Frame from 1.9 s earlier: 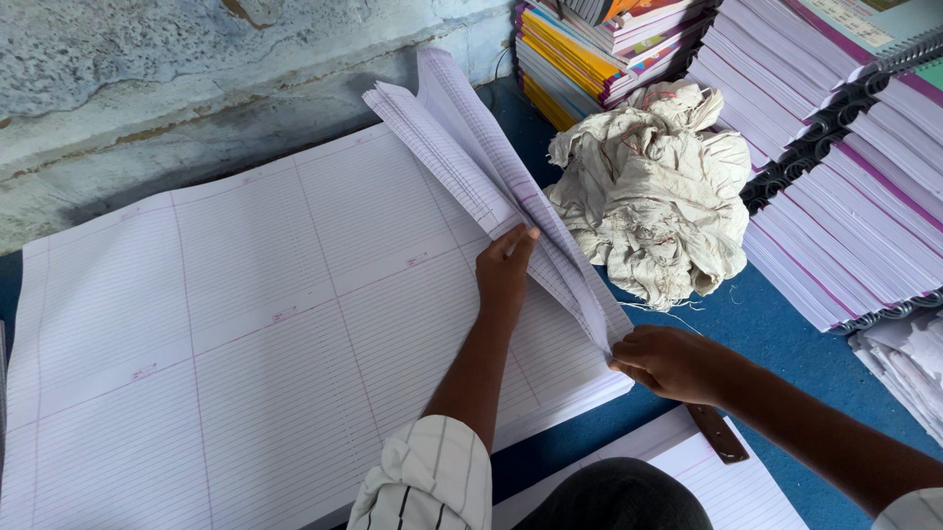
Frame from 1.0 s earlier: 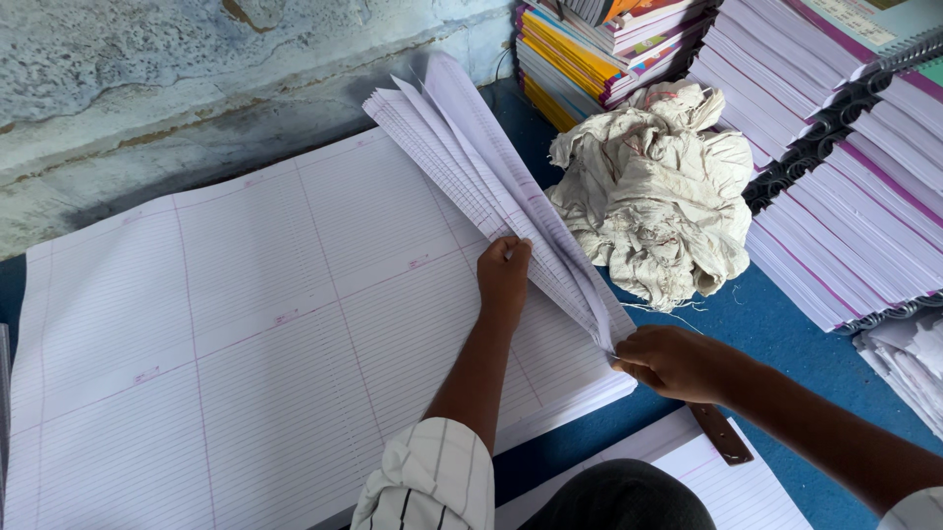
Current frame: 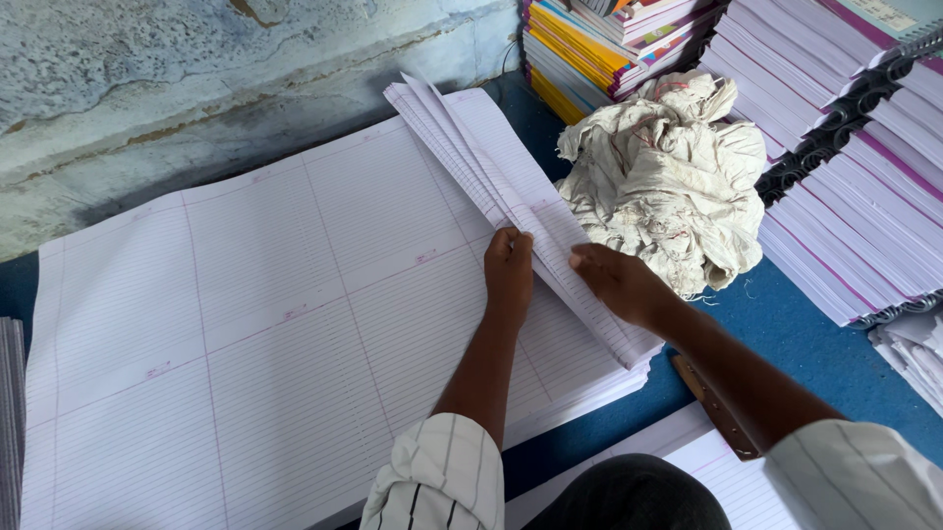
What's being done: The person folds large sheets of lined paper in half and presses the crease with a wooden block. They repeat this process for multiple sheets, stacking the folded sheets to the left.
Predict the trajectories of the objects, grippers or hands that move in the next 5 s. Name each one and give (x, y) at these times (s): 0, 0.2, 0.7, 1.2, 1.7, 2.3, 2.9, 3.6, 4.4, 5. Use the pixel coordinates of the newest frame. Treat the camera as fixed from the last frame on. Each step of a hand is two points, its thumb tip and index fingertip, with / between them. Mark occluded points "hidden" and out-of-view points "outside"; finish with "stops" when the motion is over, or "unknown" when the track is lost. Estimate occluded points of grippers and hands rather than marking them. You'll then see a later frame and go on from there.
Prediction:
bunch of large lined paper sheets: (348, 297) (347, 298) (343, 302) (350, 299) (333, 304) (295, 333) (277, 352) (273, 345) (249, 349) (228, 355)
left hand: (528, 234)/(532, 247) (537, 232)/(536, 231) (519, 224)/(499, 209) (542, 225)/(541, 223) (541, 207)/(528, 222) (424, 246)/(414, 264) (329, 313)/(318, 332) (256, 359)/(253, 367) (182, 389)/(173, 398) (127, 412)/(119, 423)
right hand: (578, 259)/(579, 258) (578, 236)/(573, 240) (602, 247)/(597, 266) (601, 263)/(612, 280) (546, 259)/(563, 263) (421, 314)/(453, 313) (425, 306)/(436, 274) (395, 320)/(419, 272) (352, 333)/(380, 281) (324, 345)/(355, 288)

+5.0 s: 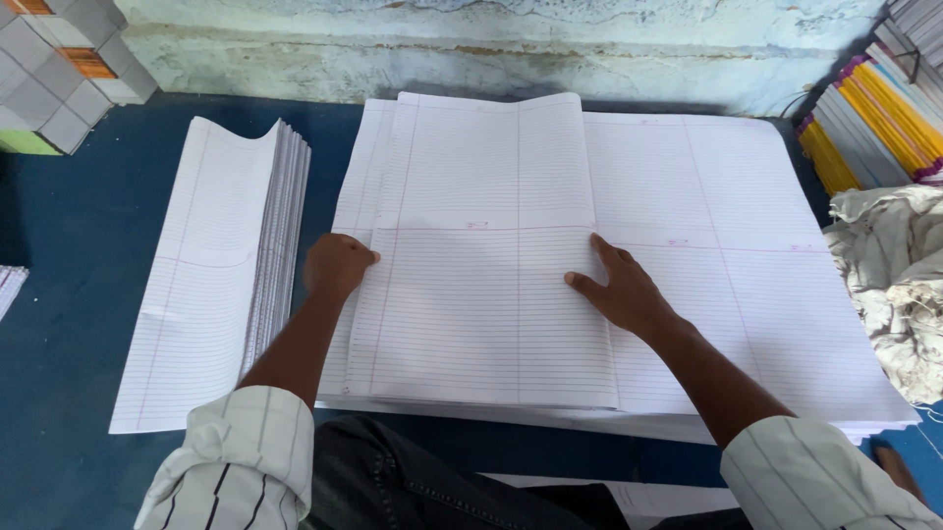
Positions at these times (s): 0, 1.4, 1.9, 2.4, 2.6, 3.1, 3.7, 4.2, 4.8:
bunch of large lined paper sheets: (474, 247) (460, 254) (456, 250) stops
left hand: (377, 257)/(367, 262) (344, 257)/(335, 263) (341, 254)/(329, 256) (335, 253)/(329, 258) (333, 255)/(329, 258) (329, 255)/(328, 256) (355, 246)/(345, 244) (400, 251)/(394, 204) (414, 243)/(454, 227)
right hand: (567, 275)/(598, 240) (550, 267)/(574, 237) (563, 250)/(583, 232) (553, 256)/(577, 228) (547, 266)/(576, 229) (540, 272)/(574, 230) (537, 274)/(549, 231) (537, 276)/(545, 242) (533, 275)/(543, 239)

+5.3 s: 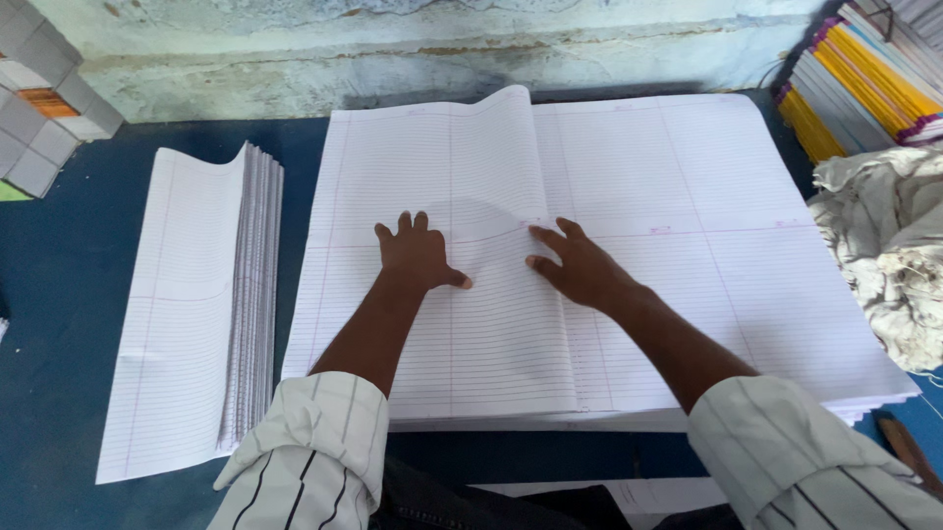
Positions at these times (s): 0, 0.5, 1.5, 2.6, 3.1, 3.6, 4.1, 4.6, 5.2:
brown wooden block: (908, 449) (908, 449) (908, 449) (933, 456) (917, 341) (777, 264) (622, 247) (555, 258) (559, 256)
left hand: (469, 291)/(431, 255) (469, 287)/(482, 236) (470, 280)/(470, 237) (467, 279)/(477, 232) (469, 278)/(480, 232) (495, 287)/(482, 234) stops
right hand: (532, 261)/(538, 230) (659, 256)/(658, 258) (913, 384)/(912, 395) (903, 435)/(913, 433) (911, 348)/(899, 322) (756, 259)/(740, 239) (615, 252)/(608, 222) (558, 267)/(545, 241) (567, 263)/(553, 241)

